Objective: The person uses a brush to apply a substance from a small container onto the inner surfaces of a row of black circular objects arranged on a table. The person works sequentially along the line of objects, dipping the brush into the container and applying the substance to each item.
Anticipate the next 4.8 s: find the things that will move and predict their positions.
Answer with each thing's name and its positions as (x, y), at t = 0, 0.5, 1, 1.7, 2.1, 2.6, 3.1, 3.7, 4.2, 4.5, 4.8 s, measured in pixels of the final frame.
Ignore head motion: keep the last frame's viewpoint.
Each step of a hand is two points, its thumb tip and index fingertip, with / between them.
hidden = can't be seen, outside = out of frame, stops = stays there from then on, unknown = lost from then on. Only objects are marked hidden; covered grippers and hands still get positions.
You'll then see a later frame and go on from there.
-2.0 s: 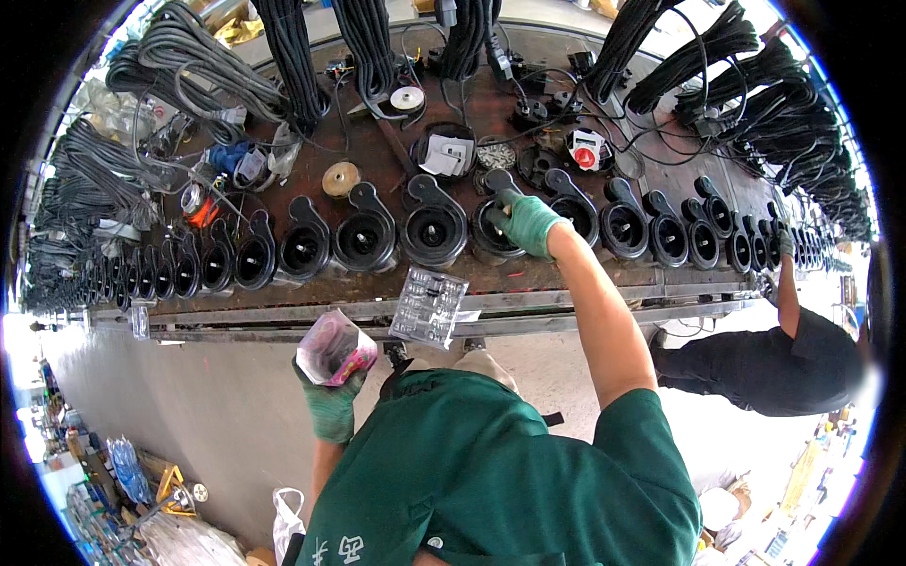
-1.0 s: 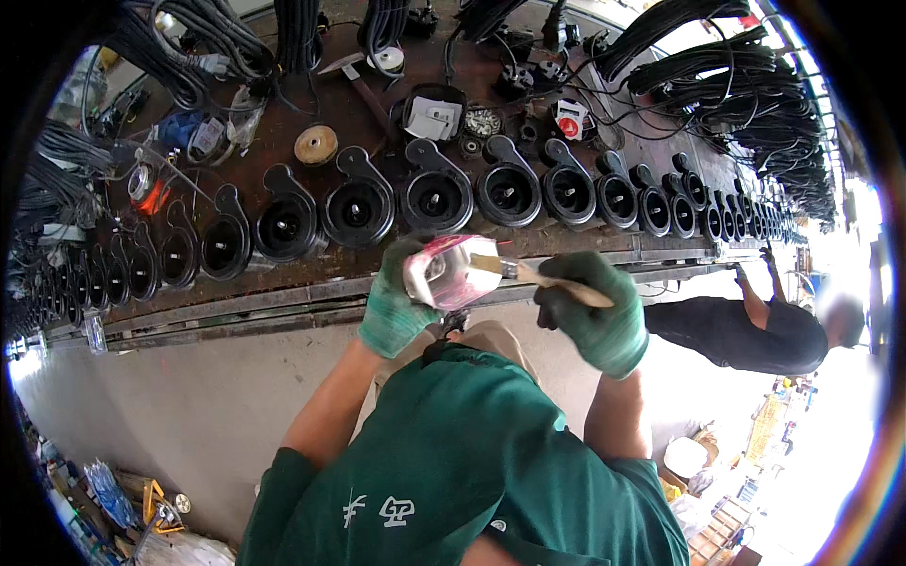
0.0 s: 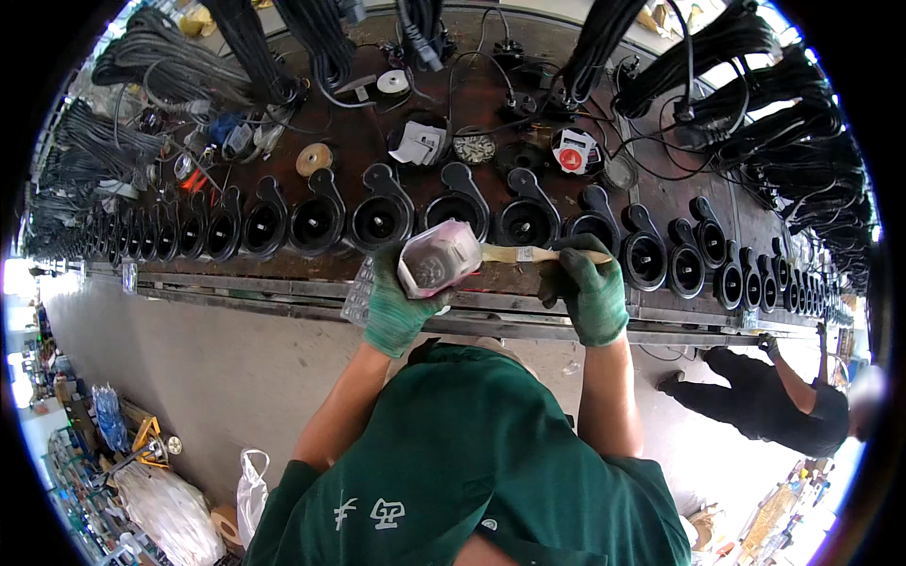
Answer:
pink and white plastic container: (439, 259) (415, 263) (380, 295) (392, 294) (409, 296) (440, 306) (455, 294) (479, 307) (524, 315) (562, 308) (600, 307)
small wooden-handled brush: (542, 255) (563, 233) (534, 222) (627, 246) (597, 223) (598, 235) (687, 265) (652, 246) (645, 252) (684, 259) (688, 322)
left hand: (449, 295)/(411, 243) (436, 296)/(393, 250) (405, 322)/(366, 277) (421, 325)/(380, 277) (437, 324)/(398, 274) (473, 336)/(429, 286) (473, 326)/(443, 275) (501, 337)/(470, 288) (546, 342)/(517, 296) (573, 341)/(542, 291) (601, 330)/(586, 283)
right hand: (567, 254)/(557, 249) (565, 231)/(563, 238) (524, 229)/(527, 217) (635, 243)/(630, 238) (588, 220)/(588, 221) (602, 246)/(592, 241) (691, 274)/(688, 263) (650, 238)/(643, 240) (647, 262)/(641, 254) (692, 271)/(686, 256) (696, 328)/(693, 314)

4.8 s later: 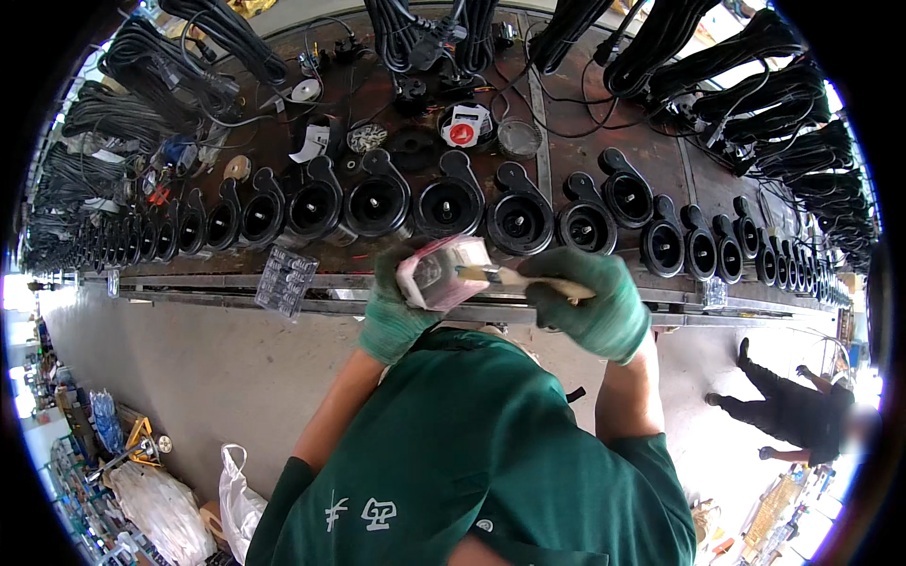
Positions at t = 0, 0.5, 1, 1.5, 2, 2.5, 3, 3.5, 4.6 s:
pink and white plastic container: (443, 275) (454, 277) (460, 250) (453, 248) (429, 269) (451, 277) (468, 291) (440, 289) (577, 295)
small wooden-handled brush: (524, 279) (512, 281) (567, 261) (624, 247) (588, 215) (600, 227) (636, 199) (632, 185) (701, 243)
left hand: (456, 301)/(414, 248) (459, 299)/(431, 249) (471, 290)/(439, 234) (479, 281)/(445, 225) (457, 301)/(416, 245) (484, 306)/(437, 252) (503, 315)/(458, 263) (470, 313)/(431, 268) (606, 318)/(564, 271)
right hand: (539, 286)/(530, 267) (521, 289)/(515, 272) (595, 266)/(582, 259) (633, 248)/(629, 244) (577, 212)/(577, 210) (605, 229)/(602, 221) (636, 203)/(630, 197) (624, 177)/(624, 177) (709, 252)/(703, 241)

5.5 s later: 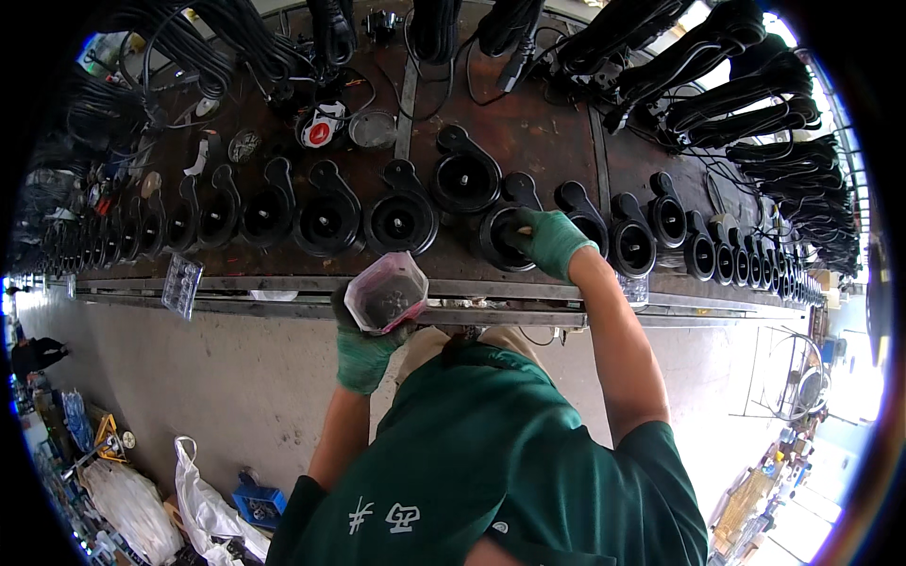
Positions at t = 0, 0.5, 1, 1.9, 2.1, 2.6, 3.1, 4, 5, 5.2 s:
pink and white plastic container: (386, 293) (415, 287) (491, 281) (524, 274) (516, 262) (486, 257) (438, 288) (467, 287) (548, 309) (557, 309)
small wooden-handled brush: (521, 231) (536, 234) (582, 299) (618, 282) (620, 269) (614, 250) (576, 231) (647, 253) (695, 232) (675, 224)
left hand: (416, 325)/(369, 277) (431, 321)/(389, 275) (497, 306)/(471, 261) (528, 301)/(503, 255) (527, 297)/(495, 248) (512, 290)/(469, 243) (472, 317)/(421, 272) (496, 312)/(449, 268) (571, 327)/(535, 282) (580, 328)/(545, 281)
right hand: (516, 235)/(516, 229) (544, 244)/(532, 233) (595, 310)/(594, 291) (632, 293)/(627, 277) (641, 275)/(632, 264) (624, 249)/(621, 247) (572, 231)/(566, 220) (650, 255)/(650, 251) (696, 237)/(693, 228) (673, 226)/(670, 218)

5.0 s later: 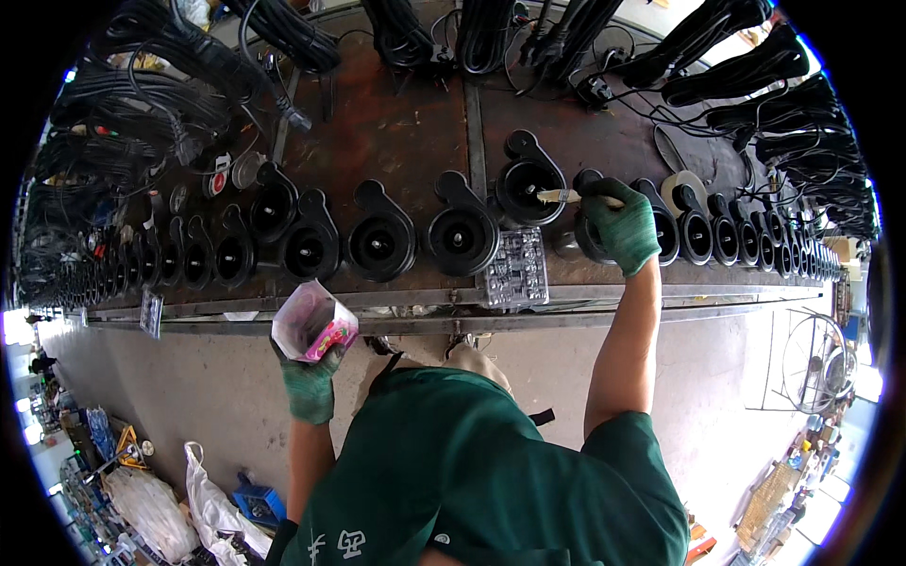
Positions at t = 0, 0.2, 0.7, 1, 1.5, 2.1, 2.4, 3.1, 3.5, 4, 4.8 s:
pink and white plastic container: (314, 323) (320, 323) (324, 319) (323, 316) (395, 313) (520, 315) (499, 312) (537, 301) (599, 296) (618, 289) (594, 291)
small wooden-handled brush: (578, 197) (557, 193) (538, 179) (553, 189) (581, 183) (620, 235) (598, 216) (643, 229) (663, 305) (693, 289) (669, 235)
left hand: (346, 341)/(302, 297) (355, 342)/(310, 296) (351, 340)/(319, 296) (345, 341)/(312, 301) (422, 344)/(380, 296) (557, 338)/(512, 285) (531, 338)/(490, 288) (546, 332)/(513, 285) (596, 319)/(586, 276) (622, 315)/(609, 270) (610, 320)/(582, 281)
right hand: (578, 203)/(574, 192) (552, 196)/(549, 187) (530, 181)/(533, 170) (547, 195)/(546, 189) (592, 195)/(585, 185) (616, 235)/(616, 226) (591, 218)/(588, 206) (654, 247)/(647, 234) (669, 313)/(667, 297) (704, 294)/(697, 282) (671, 234)/(667, 233)

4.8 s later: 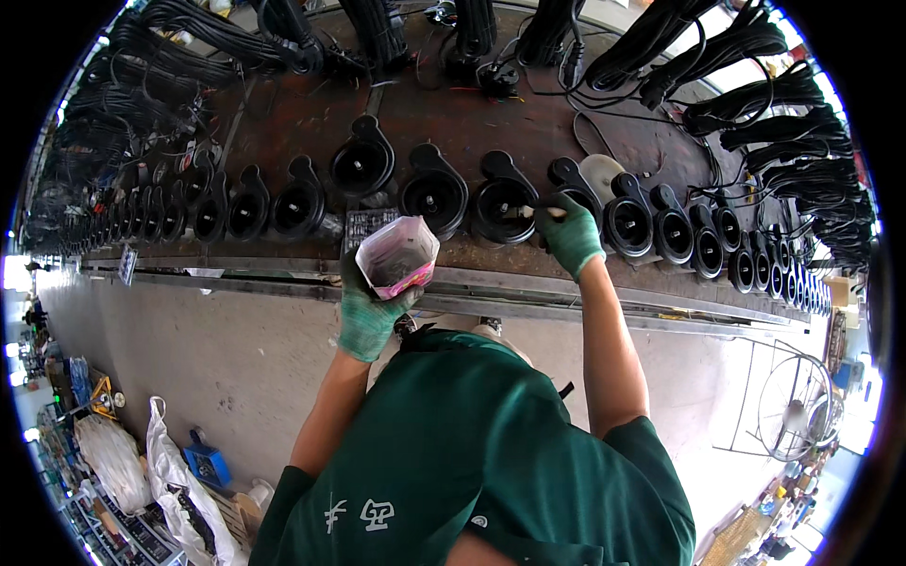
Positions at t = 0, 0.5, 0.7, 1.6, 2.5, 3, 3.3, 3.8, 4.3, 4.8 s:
pink and white plastic container: (396, 258) (372, 278) (365, 281) (370, 291) (438, 286) (436, 276) (444, 287) (490, 294) (533, 293) (531, 298)
small wooden-handled brush: (534, 211) (519, 205) (541, 197) (572, 202) (634, 212) (646, 234) (629, 212) (633, 223) (691, 245) (677, 231)
left hand: (419, 291)/(380, 246) (401, 311)/(354, 267) (399, 309)/(353, 261) (407, 310)/(365, 265) (466, 313)/(429, 265) (457, 308)/(430, 257) (470, 313)/(438, 265) (520, 321)/(480, 271) (560, 319)/(524, 265) (558, 324)/(522, 272)
right hand: (532, 209)/(534, 210) (511, 213)/(509, 203) (547, 208)/(539, 199) (572, 215)/(565, 200) (646, 222)/(641, 211) (641, 232)/(644, 227) (622, 206)/(620, 201) (634, 229)/(626, 222) (698, 243)/(695, 241) (672, 229)/(670, 225)

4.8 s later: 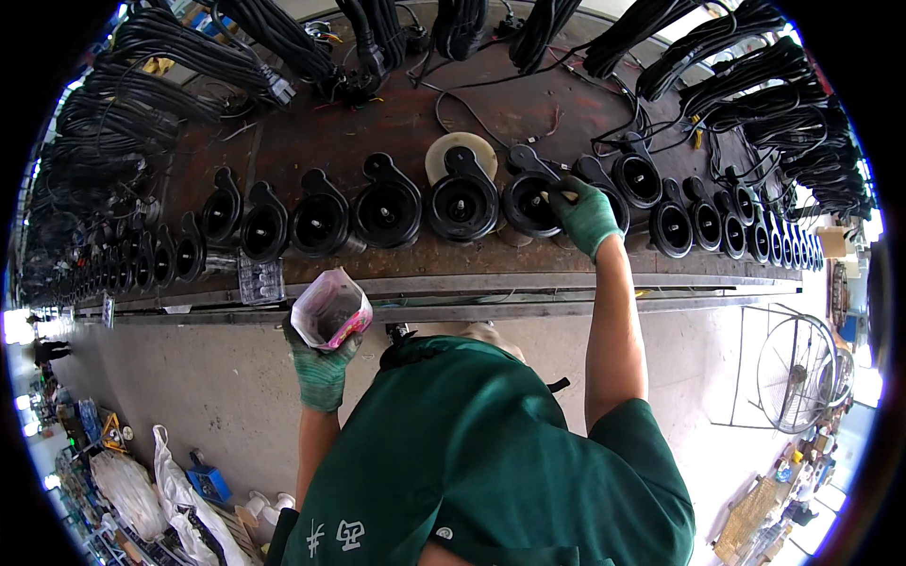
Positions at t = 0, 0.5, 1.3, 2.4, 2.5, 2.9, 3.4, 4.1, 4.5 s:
pink and white plastic container: (331, 310) (356, 309) (474, 280) (504, 246) (501, 253) (485, 283) (483, 285) (490, 302) (489, 301)
small wooden-handled brush: (556, 197) (545, 197) (527, 281) (644, 221) (630, 217) (590, 198) (635, 183) (632, 162) (639, 171)
left hand: (365, 332)/(323, 285) (393, 336)/(344, 288) (472, 299)/(454, 255) (533, 278)/(488, 230) (533, 284)/(483, 237) (521, 307)/(470, 265) (517, 310)/(467, 269) (524, 321)/(475, 280) (525, 321)/(472, 278)
right hand: (545, 195)/(547, 190) (543, 210)/(537, 201) (540, 293)/(531, 272) (659, 217)/(647, 216) (638, 212)/(630, 209) (585, 201)/(579, 194) (643, 194)/(634, 182) (625, 161)/(622, 160) (640, 181)/(631, 169)

